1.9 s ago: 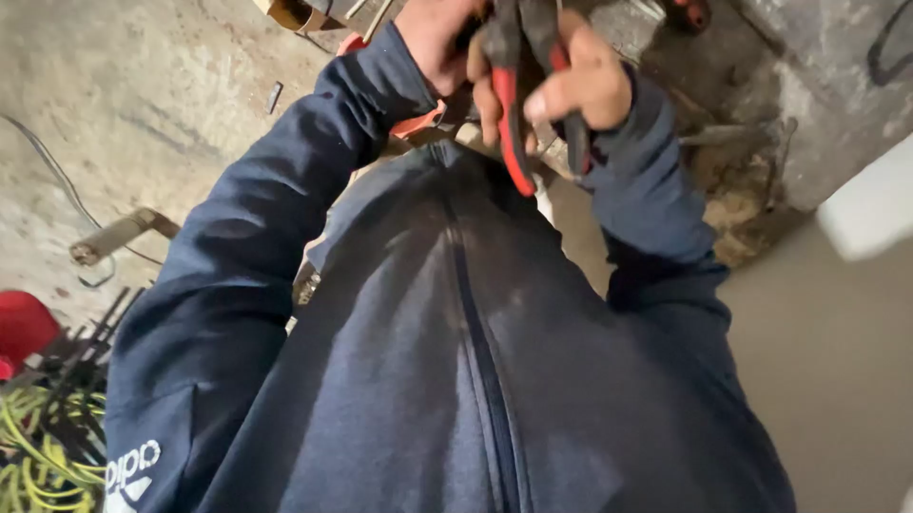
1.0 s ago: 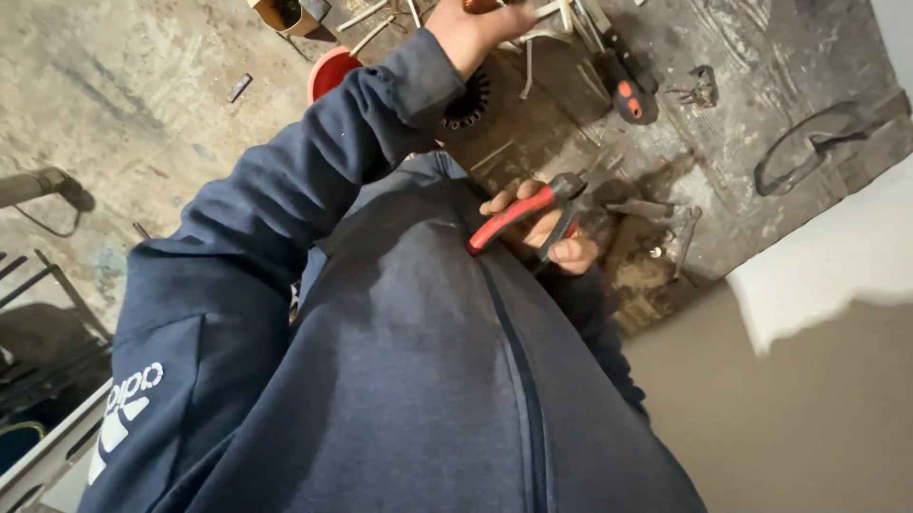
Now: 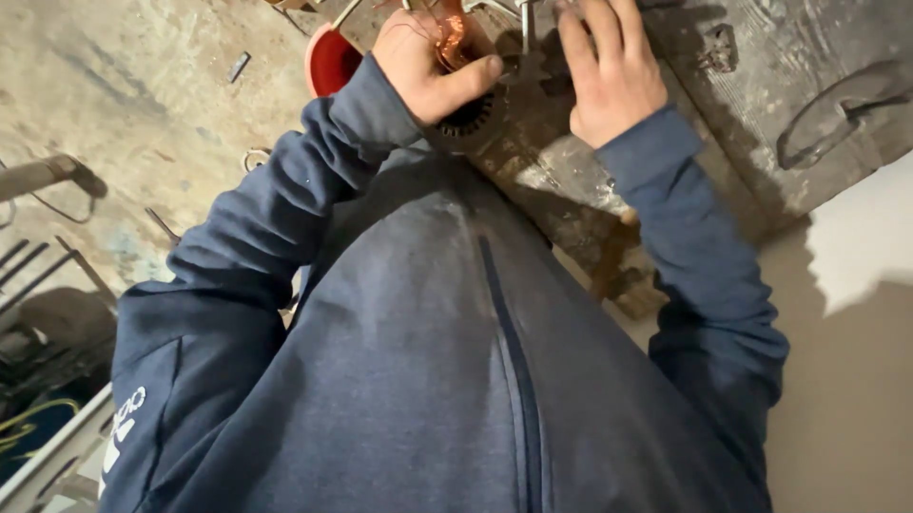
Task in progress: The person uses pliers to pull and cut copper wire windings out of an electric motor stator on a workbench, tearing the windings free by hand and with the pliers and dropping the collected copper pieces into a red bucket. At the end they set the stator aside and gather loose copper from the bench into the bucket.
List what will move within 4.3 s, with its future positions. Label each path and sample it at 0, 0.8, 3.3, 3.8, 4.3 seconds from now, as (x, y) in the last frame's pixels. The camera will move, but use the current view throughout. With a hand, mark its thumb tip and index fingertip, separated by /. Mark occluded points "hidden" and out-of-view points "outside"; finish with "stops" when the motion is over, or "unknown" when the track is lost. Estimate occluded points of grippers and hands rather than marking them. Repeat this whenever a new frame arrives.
red and black pliers: (607, 110) (579, 112) (532, 138) (501, 149) (518, 166)
electric motor stator: (465, 111) (492, 91) (539, 91) (506, 94) (510, 104)
copper wire bundle: (451, 36) (542, 20) (575, 97) (593, 78) (594, 88)
left hand: (493, 71)/(483, 54) (514, 143)/(522, 26) (523, 115)/(591, 77) (512, 110)/(585, 99) (504, 135)/(586, 123)
right hand: (600, 73)/(578, 13) (587, 125)/(585, 75) (503, 170)/(513, 152) (487, 197)/(477, 151) (494, 181)/(548, 158)

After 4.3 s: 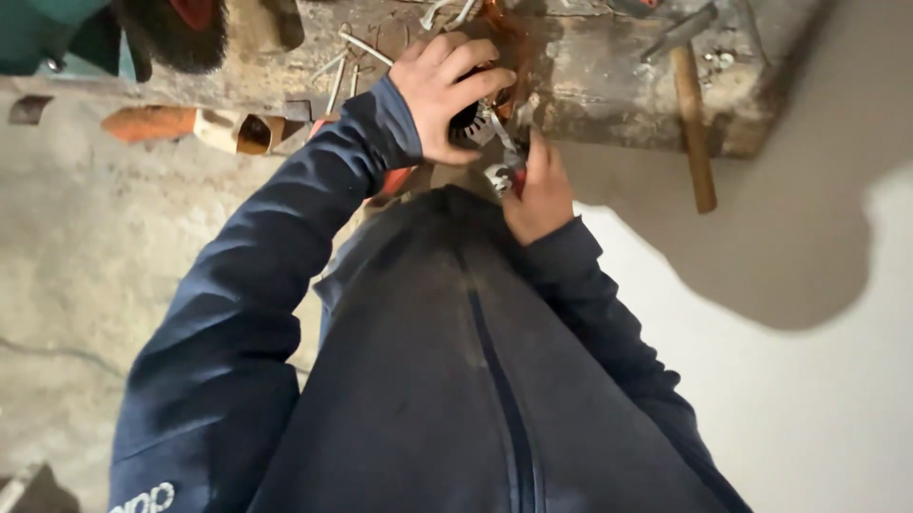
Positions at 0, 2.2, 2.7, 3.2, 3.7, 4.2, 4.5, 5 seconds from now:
red and black pliers: (515, 154) (495, 35) (457, 18) (472, 156) (362, 86) (204, 75) stops
electric motor stator: (476, 117) (415, 84) (415, 84) (415, 84) (415, 84) (367, 85) (375, 63) (378, 30)
copper wire bundle: (508, 40) outside (353, 251) (310, 169) hidden hidden hidden hidden
left hand: (471, 147)/(509, 74) (312, 9)/outside (325, 264)/(329, 252) (305, 187)/(296, 169) (227, 176)/(206, 146) (326, 158)/(214, 96) (321, 125)/(200, 72) (307, 86)/(192, 29)
right hand: (510, 183)/(530, 124) (538, 96)/(485, 19) (515, 34)/(474, 3) (498, 164)/(497, 141) (400, 88)/(407, 42) (299, 125)/(243, 65) (297, 89)/(231, 50) (269, 57)/(200, 15)

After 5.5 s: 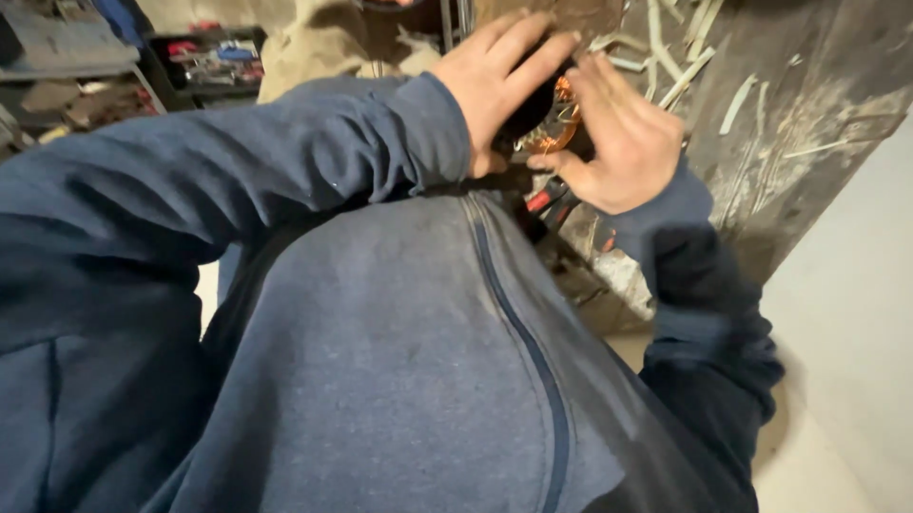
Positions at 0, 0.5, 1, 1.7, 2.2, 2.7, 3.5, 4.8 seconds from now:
red and black pliers: (552, 202) (552, 202) (552, 202) (544, 202) (542, 202) (513, 251) (511, 200) (499, 229)
electric motor stator: (536, 114) (528, 132) (520, 146) (524, 158) (477, 110) (457, 103) (467, 91) (474, 133)
left hand: (496, 162)/(568, 40) (492, 169)/(563, 56) (497, 181)/(549, 127) (534, 188)/(592, 123) (514, 167)/(561, 142) (503, 165)/(526, 163) (513, 163)/(533, 152) (488, 182)/(571, 180)
right hand: (531, 162)/(578, 76) (515, 173)/(565, 90) (509, 188)/(500, 82) (536, 167)/(575, 122) (515, 197)/(566, 204) (479, 259)/(479, 249) (496, 231)/(541, 211) (473, 260)/(501, 219)

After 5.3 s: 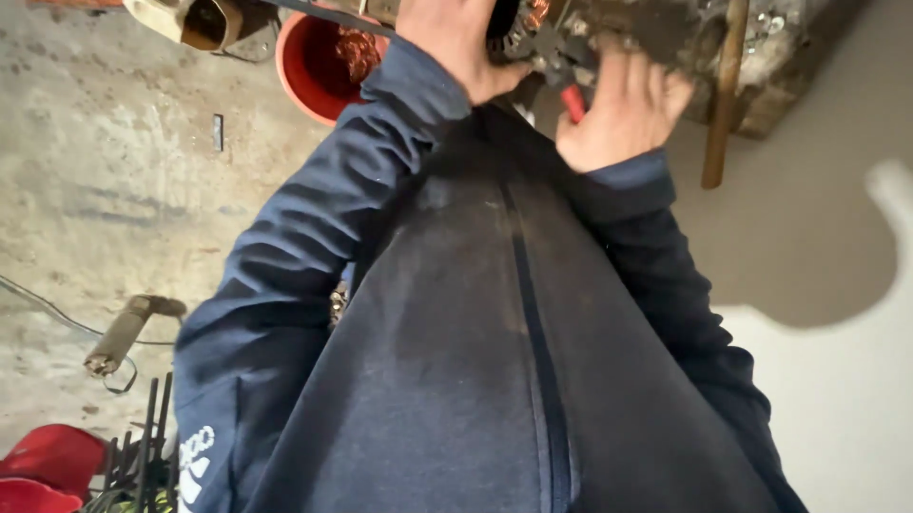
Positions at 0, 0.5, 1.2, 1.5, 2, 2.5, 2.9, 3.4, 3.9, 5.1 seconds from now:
red and black pliers: (562, 74) (580, 103) (577, 121) (569, 106) (563, 63) (542, 103) (625, 94) outside (625, 15) outside
electric motor stator: (519, 46) (532, 47) (550, 42) (539, 42) (522, 42) (505, 42) (536, 34) (506, 29) (478, 24) (478, 24)
copper wire bundle: (536, 13) (536, 13) (536, 13) (536, 13) (536, 13) (536, 13) (536, 13) hidden hidden outside
right hand: (582, 106)/(609, 31) (586, 148)/(583, 121) (607, 156)/(548, 142) (572, 162)/(550, 116) (554, 112)/(598, 39) (554, 152)/(531, 125) (666, 120)/(613, 119) (707, 15)/(610, 25) (661, 66)/(574, 36) outside

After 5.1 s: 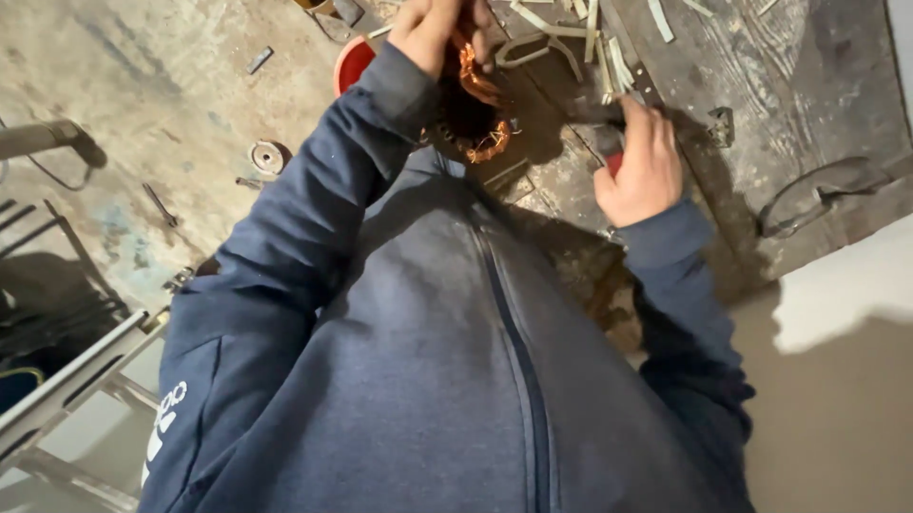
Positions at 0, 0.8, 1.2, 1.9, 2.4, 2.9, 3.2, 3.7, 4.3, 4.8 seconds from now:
red and black pliers: (606, 138) (544, 99) (537, 121) (505, 180) (536, 171) (527, 177) (528, 182) (539, 182) stops
electric motor stator: (468, 120) (468, 120) (481, 116) (480, 137) (504, 127) (492, 127) (490, 127) (501, 126) (505, 125) (512, 124)
copper wire bundle: (474, 74) (484, 75) (493, 63) (532, 81) (542, 133) (545, 137) (547, 128) (534, 138) (550, 130) (537, 128)
left hand: outside/(481, 22) outside/(478, 30) (487, 140)/(447, 27) (433, 161)/(512, 100) (477, 146)/(552, 99) (471, 143)/(547, 100) (474, 140)/(543, 105) (479, 144)/(553, 109) (481, 150)/(555, 105) (481, 153)/(566, 107)
right hand: (612, 157)/(635, 93) (591, 113)/(575, 58) (575, 145)/(568, 103) (530, 234)/(501, 203) (542, 203)/(567, 167) (524, 227)/(506, 203) (504, 232)/(502, 190) (533, 208)/(551, 177) (521, 229)/(507, 190) (528, 201)/(549, 167)

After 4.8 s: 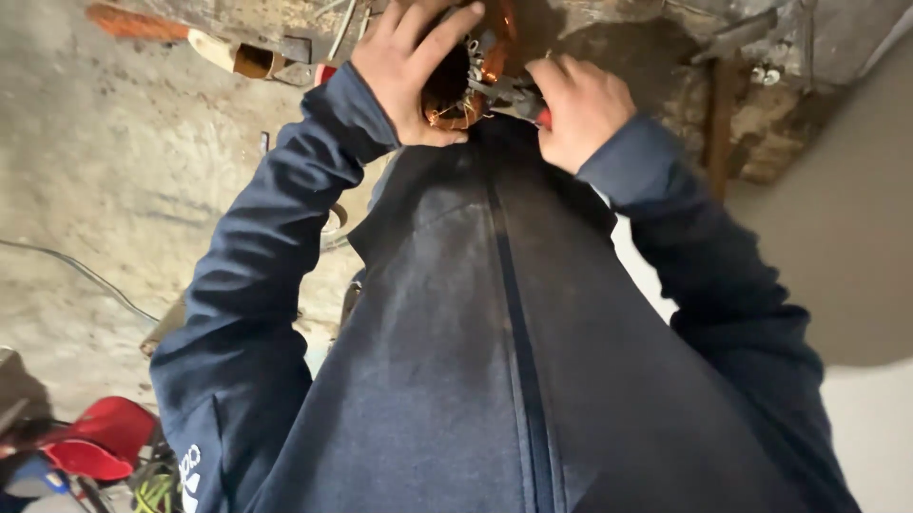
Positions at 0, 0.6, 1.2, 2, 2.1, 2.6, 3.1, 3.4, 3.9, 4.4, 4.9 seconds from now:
red and black pliers: (525, 103) (519, 100) (539, 65) outside outside outside outside outside outside outside hidden
electric motor stator: (454, 83) hidden hidden outside stops
copper wire bundle: (501, 40) (478, 5) (449, 10) (401, 18) (388, 31) (441, 63) (415, 70) (409, 107) (444, 133) (432, 124) (420, 129)
left hand: (458, 132)/(471, 16) (510, 49)/outside (469, 73)/outside (478, 108)/outside (466, 126)/(453, 13) (427, 80)/(444, 69) (442, 109)/(448, 26) (426, 105)/(440, 73) (452, 150)/(428, 106) (424, 134)/(432, 114) (414, 139)/(408, 120)
right hand: (550, 117)/(537, 66) (540, 125)/(519, 111) (558, 98)/(513, 39) (509, 59)/(481, 9) (502, 54)/(487, 38) (455, 76)/(444, 51) (410, 137)/(420, 24) (425, 165)/(404, 45) (451, 122)/(446, 92) (438, 133)/(430, 78) (417, 145)/(443, 117)

